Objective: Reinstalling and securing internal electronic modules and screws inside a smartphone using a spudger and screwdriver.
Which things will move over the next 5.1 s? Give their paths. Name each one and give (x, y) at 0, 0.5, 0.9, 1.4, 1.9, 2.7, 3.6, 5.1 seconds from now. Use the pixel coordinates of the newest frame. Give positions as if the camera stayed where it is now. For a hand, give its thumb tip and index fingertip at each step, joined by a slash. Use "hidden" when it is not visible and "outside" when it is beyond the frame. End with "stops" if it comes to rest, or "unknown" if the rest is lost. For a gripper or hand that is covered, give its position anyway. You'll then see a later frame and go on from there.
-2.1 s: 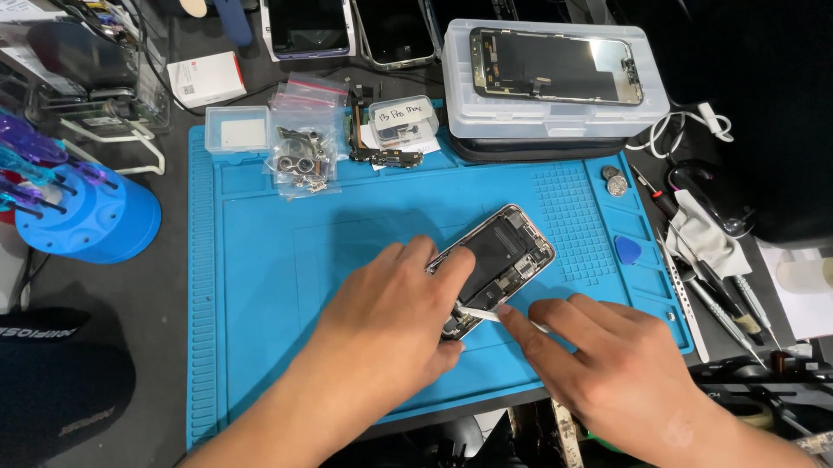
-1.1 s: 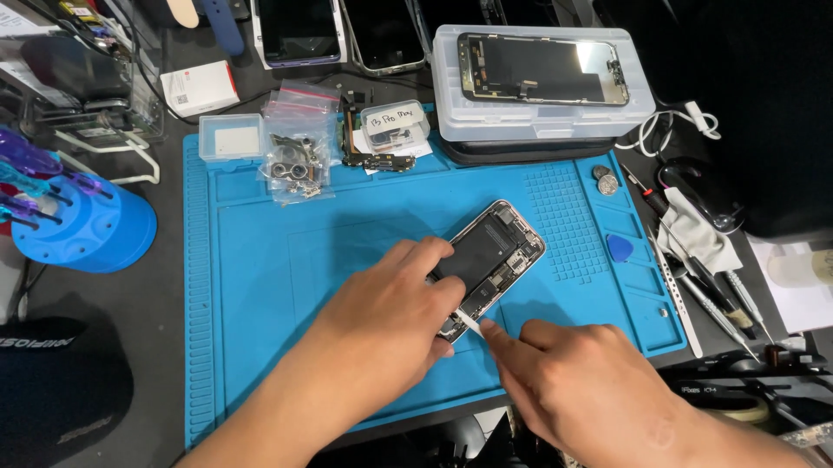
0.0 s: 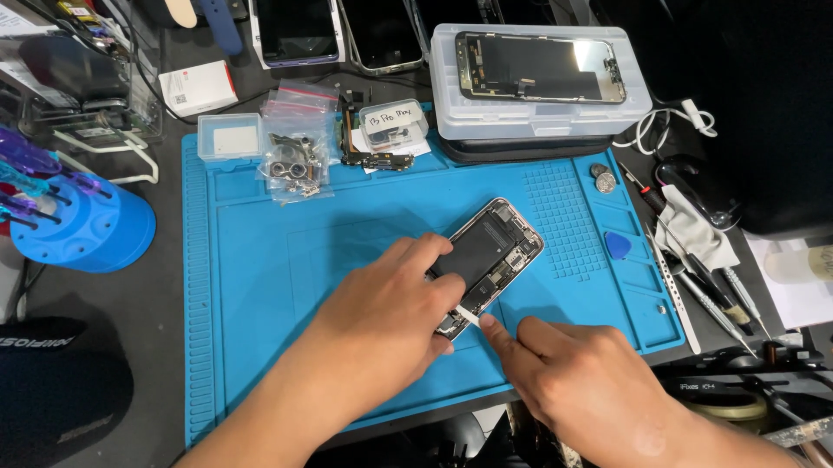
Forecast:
opened smartphone chassis: (475, 268) (474, 268) (473, 267) (475, 267) (474, 268) (476, 275) (442, 313) (434, 312)
white plastic spudger: (474, 320) (474, 323) (474, 320) (476, 321) (476, 321) (549, 300) (521, 297) (496, 304)
left hand: (439, 350)/(437, 309) (439, 350)/(439, 307) (437, 349)/(438, 305) (440, 350)/(438, 308) (437, 350)/(437, 309) (454, 377)/(463, 286) (432, 364)/(450, 267) (451, 368)/(453, 311)
right hand: (517, 358)/(486, 321) (501, 359)/(484, 323) (503, 359)/(484, 317) (502, 356)/(483, 324) (511, 362)/(486, 320) (506, 330)/(505, 268) (542, 327)/(507, 276) (537, 319)/(513, 297)

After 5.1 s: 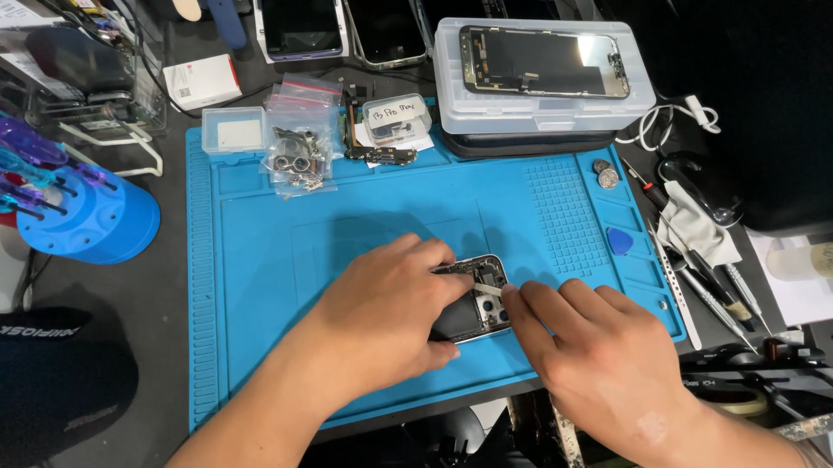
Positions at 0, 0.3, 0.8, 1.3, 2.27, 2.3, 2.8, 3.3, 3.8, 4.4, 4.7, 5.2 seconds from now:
opened smartphone chassis: (435, 304) (435, 304) (436, 306) (435, 307) (440, 306) (440, 306) (459, 292) (481, 270) (477, 270) (449, 276) (428, 300) (426, 302)
white plastic spudger: (497, 292) (498, 294) (498, 295) (496, 298) (567, 244) (567, 243) (566, 263) (573, 264) stops
left hand: (451, 359)/(454, 303) (452, 358)/(451, 304) (450, 358)/(463, 304) (451, 366)/(456, 305) (437, 358)/(466, 277) (437, 358)/(465, 279) (452, 341)/(468, 257) (486, 313)/(481, 259) (471, 307)/(476, 264) (436, 320)/(456, 264) (420, 341)/(441, 285) (423, 347)/(440, 283)
right hand: (538, 311)/(514, 289) (546, 315)/(514, 291) (539, 308)/(511, 295) (539, 313)/(509, 300) (590, 255)/(574, 233) (589, 254)/(573, 233) (551, 306)/(554, 315) (505, 332)/(489, 329) (508, 326)/(488, 320) (676, 242)/(680, 217) (737, 272)/(742, 273) (675, 205)/(667, 187)

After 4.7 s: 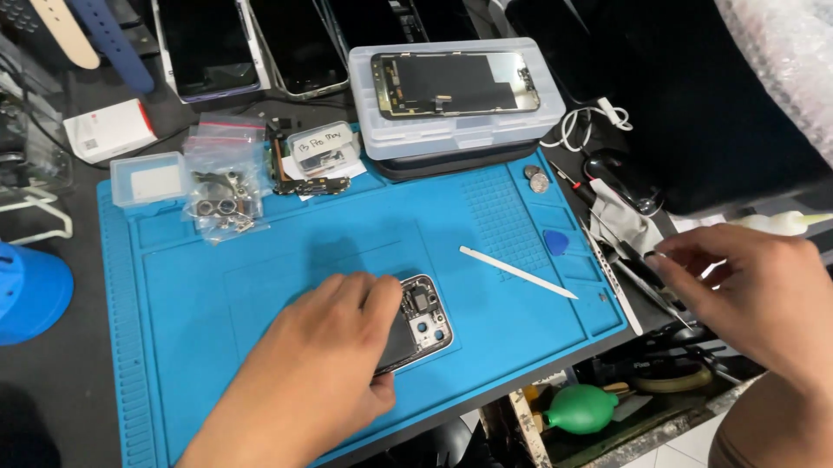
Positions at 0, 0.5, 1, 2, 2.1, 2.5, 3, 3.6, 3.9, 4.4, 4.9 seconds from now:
red and black precision screwdriver: (583, 190) (583, 192) (639, 141) (479, 266) (455, 259) (423, 266) (423, 267) (422, 267) (423, 265) (421, 271) (421, 264)
left hand: (371, 373)/(384, 313) (374, 380)/(382, 312) (374, 384)/(387, 318) (392, 385)/(411, 285) (393, 386)/(412, 276) (395, 381)/(409, 283) (390, 381)/(403, 298) (395, 380)/(409, 281) (395, 381)/(411, 278) (396, 382)/(412, 283) (401, 389)/(409, 281)
right hand: (660, 260)/(665, 260) (599, 203)/(591, 186) (668, 112)/(671, 101) (485, 289)/(485, 215) (465, 277)/(479, 202) (426, 284)/(432, 230) (425, 284)/(431, 235) (412, 291)/(427, 237) (414, 288)/(427, 233) (417, 292)/(427, 241) (426, 275)/(425, 230)

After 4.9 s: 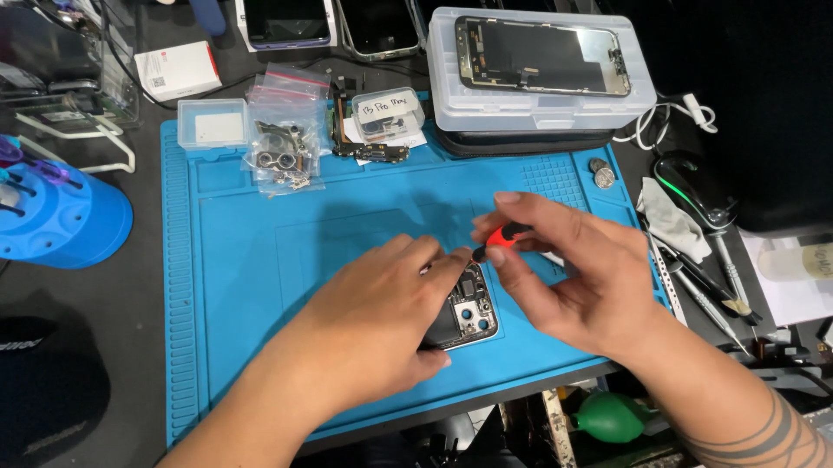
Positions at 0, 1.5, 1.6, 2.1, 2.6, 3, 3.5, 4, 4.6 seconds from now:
left hand: (441, 366)/(465, 258) (419, 214)/(458, 204) (420, 218)/(456, 204) (420, 221)/(461, 210) (415, 224)/(458, 211) (420, 224)/(461, 211) (421, 224)/(462, 211) (422, 227)/(459, 214) (429, 241)/(458, 220)
right hand: (496, 252)/(506, 204) (507, 233)/(503, 191) (509, 237)/(501, 197) (510, 241)/(504, 199) (516, 243)/(511, 194) (512, 243)/(507, 205) (509, 250)/(513, 209) (510, 250)/(513, 207) (518, 251)/(542, 193)

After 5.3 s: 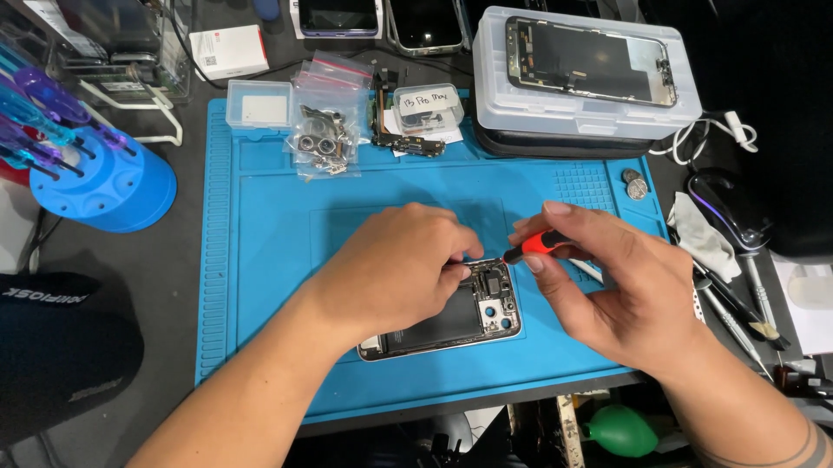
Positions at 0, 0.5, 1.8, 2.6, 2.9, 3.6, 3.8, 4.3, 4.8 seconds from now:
opened smartphone chassis: (439, 309) (438, 309) (438, 311) (438, 311) (438, 311) (440, 305) (439, 305) (469, 312) (460, 314)
white plastic spudger: (584, 266) (584, 266) (584, 266) hidden hidden (566, 250) (569, 253) hidden hidden
red and black precision screwdriver: (538, 243) (535, 245) (572, 232) (550, 269) (553, 230) (611, 243) (605, 251) (680, 237) (525, 272)
left hand: (460, 267)/(476, 261) (461, 270)/(477, 253) (487, 258)/(481, 268) (500, 239)/(511, 255) (492, 246)/(509, 237) (432, 386)/(447, 266) (413, 366)/(437, 280) (451, 357)/(470, 292) (424, 377)/(451, 292)
right hand: (538, 257)/(553, 212) (543, 256)/(560, 209) (588, 236)/(630, 189) (526, 249)/(516, 240) (559, 238)/(538, 222) (574, 263)/(599, 253) (577, 264)/(610, 276) (640, 243)/(635, 224) (533, 294)/(587, 192)

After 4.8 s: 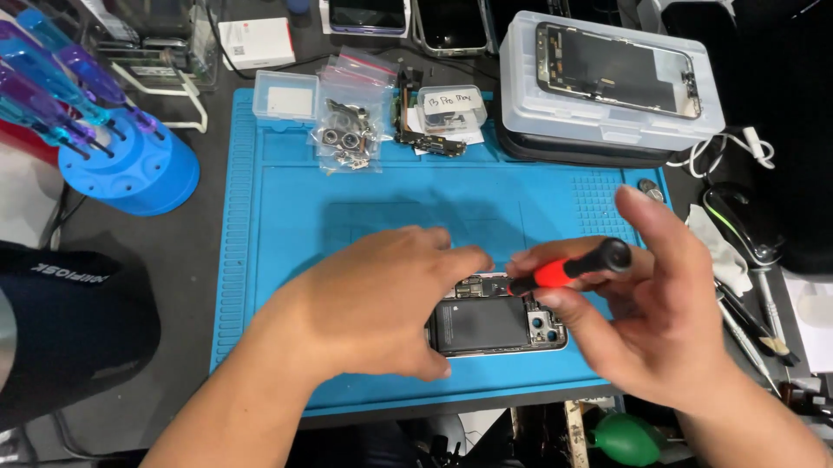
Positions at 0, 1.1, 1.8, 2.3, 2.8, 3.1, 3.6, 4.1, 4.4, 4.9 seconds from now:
opened smartphone chassis: (482, 315) (468, 315) stops
red and black precision screwdriver: (553, 274) (502, 282) (491, 293) (494, 285) stops
left hand: (440, 376)/(469, 292) (443, 388)/(437, 324) (447, 387)/(449, 303) (445, 377)/(457, 294) (445, 377)/(448, 296) (444, 380)/(454, 295) (444, 380)/(461, 291) (443, 379)/(465, 291) stops
right hand: (558, 298)/(623, 198) (502, 304)/(520, 256) (477, 316)/(509, 282) (496, 302)/(511, 260) (514, 300)/(507, 272) (515, 297)/(511, 260) (525, 294)/(513, 267) (513, 300)/(512, 265) (516, 292)/(513, 260) (508, 303)/(508, 268)

